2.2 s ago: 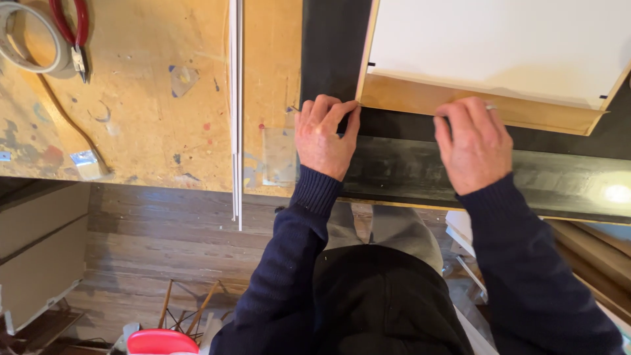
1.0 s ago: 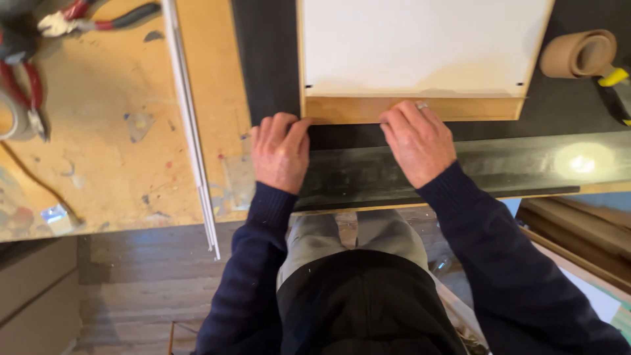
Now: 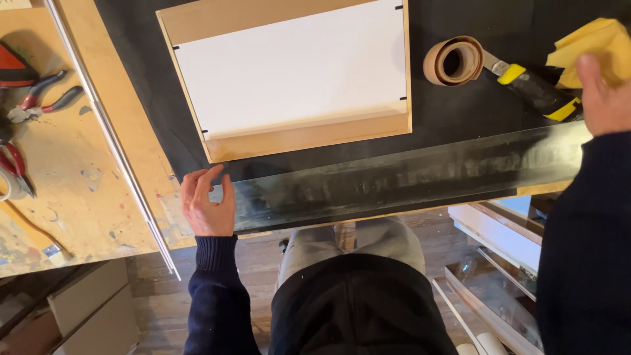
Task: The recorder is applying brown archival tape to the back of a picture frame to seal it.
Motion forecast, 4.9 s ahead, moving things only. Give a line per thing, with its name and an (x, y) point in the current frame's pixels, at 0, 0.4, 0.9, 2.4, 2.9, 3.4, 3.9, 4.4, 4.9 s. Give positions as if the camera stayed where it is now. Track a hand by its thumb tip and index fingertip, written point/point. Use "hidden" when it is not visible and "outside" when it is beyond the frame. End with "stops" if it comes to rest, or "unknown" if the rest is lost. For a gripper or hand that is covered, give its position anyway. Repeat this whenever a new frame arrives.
yellow cloth: (590, 51) (565, 100) (398, 137) (205, 173) (183, 173) (193, 153) (356, 125) (182, 155) (165, 151)
left hand: (226, 176)/(220, 167) (228, 180)/(220, 171) (223, 178)/(202, 164) (202, 177)/(192, 167) (210, 186)/(190, 163) (212, 189)/(193, 165) (217, 187)/(198, 165) (217, 193)/(188, 166) (215, 196)/(182, 169)
right hand: (590, 79)/(606, 66) (542, 113)/(549, 94) (413, 141)/(402, 127) (254, 172)/(237, 157) (239, 170)/(220, 159) (240, 172)/(217, 153) (375, 140)/(361, 119) (230, 167)/(200, 145) (220, 149)/(188, 129)

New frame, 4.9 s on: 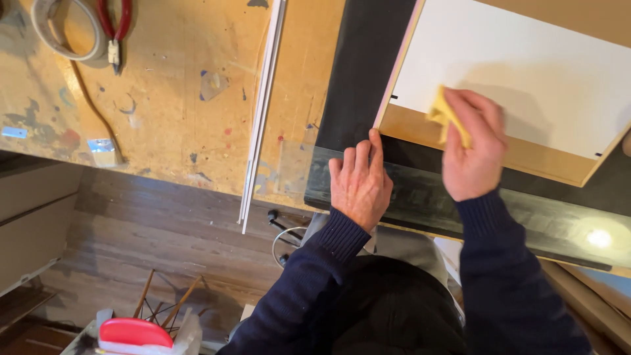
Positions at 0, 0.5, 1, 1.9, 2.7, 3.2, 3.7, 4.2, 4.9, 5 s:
yellow cloth: (447, 116) (472, 143) (573, 178) (566, 184) (536, 173) (545, 188) (495, 172) (419, 139) outside outside
left hand: (381, 171)/(373, 128) (388, 176)/(384, 131) (395, 176)/(388, 132) (537, 207)/(566, 173) (528, 207)/(554, 172) (452, 182)/(450, 147) (427, 218)/(426, 190) (385, 217)/(381, 189) (504, 245)/(511, 221) (536, 251)/(546, 227)
right hand: (445, 130)/(437, 94) (468, 160)/(464, 131) (616, 197)/(621, 169) outside (613, 196)/(618, 180) (594, 198)/(598, 187) (513, 173)/(516, 157) (414, 143)/(410, 124) outside outside

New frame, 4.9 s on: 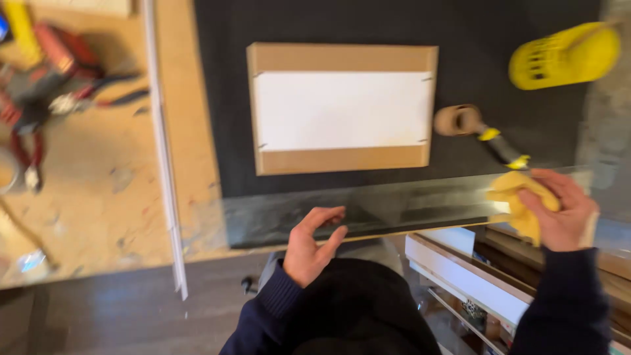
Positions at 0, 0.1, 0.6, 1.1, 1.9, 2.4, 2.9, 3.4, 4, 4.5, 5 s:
wooden picture frame with white backing: (343, 109) (343, 109) (343, 109) (344, 113) (375, 61) (355, 52) (342, 122) stops
yellow cloth: (521, 200) (527, 193) (542, 141) (547, 141) (547, 141) (547, 141) (547, 141) (547, 141) (547, 141) hidden hidden
roll of brown paper tape: (457, 120) (457, 120) (457, 120) (457, 120) (457, 120) (457, 120) (457, 120) (461, 111) (428, 172) (368, 190) (356, 180)
left hand: (342, 229)/(340, 209) (366, 225)/(365, 204) (385, 201)/(378, 187) (360, 174)/(352, 168) (314, 111)/(283, 77) (304, 92)/(281, 62) (307, 103)/(295, 69) (480, 119)/(499, 73) (455, 176)/(432, 151) (301, 188)/(306, 182) (269, 176)/(263, 164)
right hand: (525, 191)/(537, 176) (542, 188)/(557, 172) (550, 141)/(572, 112) (336, 78)/(338, 32) (404, 102)/(453, 60) (386, 83)/(435, 46) (431, 129)/(447, 99) (522, 173)/(525, 156) (431, 189)/(448, 155) (348, 202)/(352, 168) (338, 186)/(335, 149)

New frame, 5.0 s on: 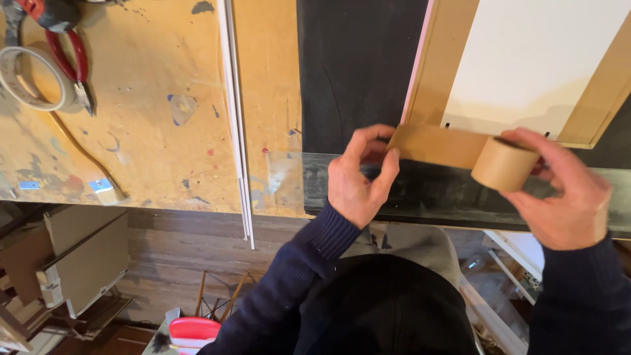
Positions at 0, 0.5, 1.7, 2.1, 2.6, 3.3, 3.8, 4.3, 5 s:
roll of brown paper tape: (505, 164) (526, 139) (533, 140) (538, 141) (536, 140) (539, 141) (539, 142) (534, 142) (534, 143)
left hand: (393, 151)/(387, 133) (410, 134)/(412, 110) (401, 143)/(415, 120) (401, 144)/(417, 119) (408, 139)/(412, 121) (410, 138)/(414, 121) (406, 139)/(414, 121) stops
right hand: (496, 182)/(514, 129) (518, 156)/(551, 100) (520, 154)/(558, 102) (524, 154)/(564, 97) (522, 155)/(563, 105) (523, 156)/(567, 104) (523, 155)/(559, 98) (519, 155)/(556, 99) (517, 156)/(533, 111)

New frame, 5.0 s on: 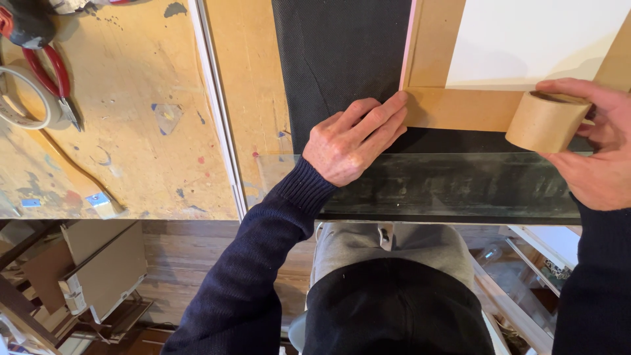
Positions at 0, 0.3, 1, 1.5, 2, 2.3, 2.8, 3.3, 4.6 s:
roll of brown paper tape: (547, 121) (557, 123) outside outside outside outside outside outside outside
left hand: (397, 125)/(400, 106) (400, 122)/(402, 105) (404, 117)/(410, 104) (404, 114)/(411, 100) (401, 115)/(408, 101) (399, 119)/(404, 103) (433, 129)/(436, 107) outside outside
right hand: (529, 137)/(545, 84) (539, 137)/(579, 92) outside outside outside outside outside outside outside

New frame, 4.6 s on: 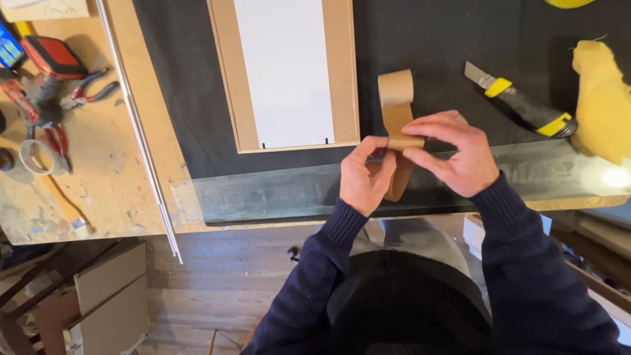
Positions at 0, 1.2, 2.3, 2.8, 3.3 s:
left hand: (390, 155)/(388, 146) (396, 98)/(387, 85) (401, 103)/(397, 88) (370, 101)/(369, 96) (401, 116)/(400, 110)
right hand: (409, 156)/(409, 132) (414, 94)/(413, 84) (419, 106)/(419, 96) (420, 106)/(422, 96) (430, 113)/(434, 105)

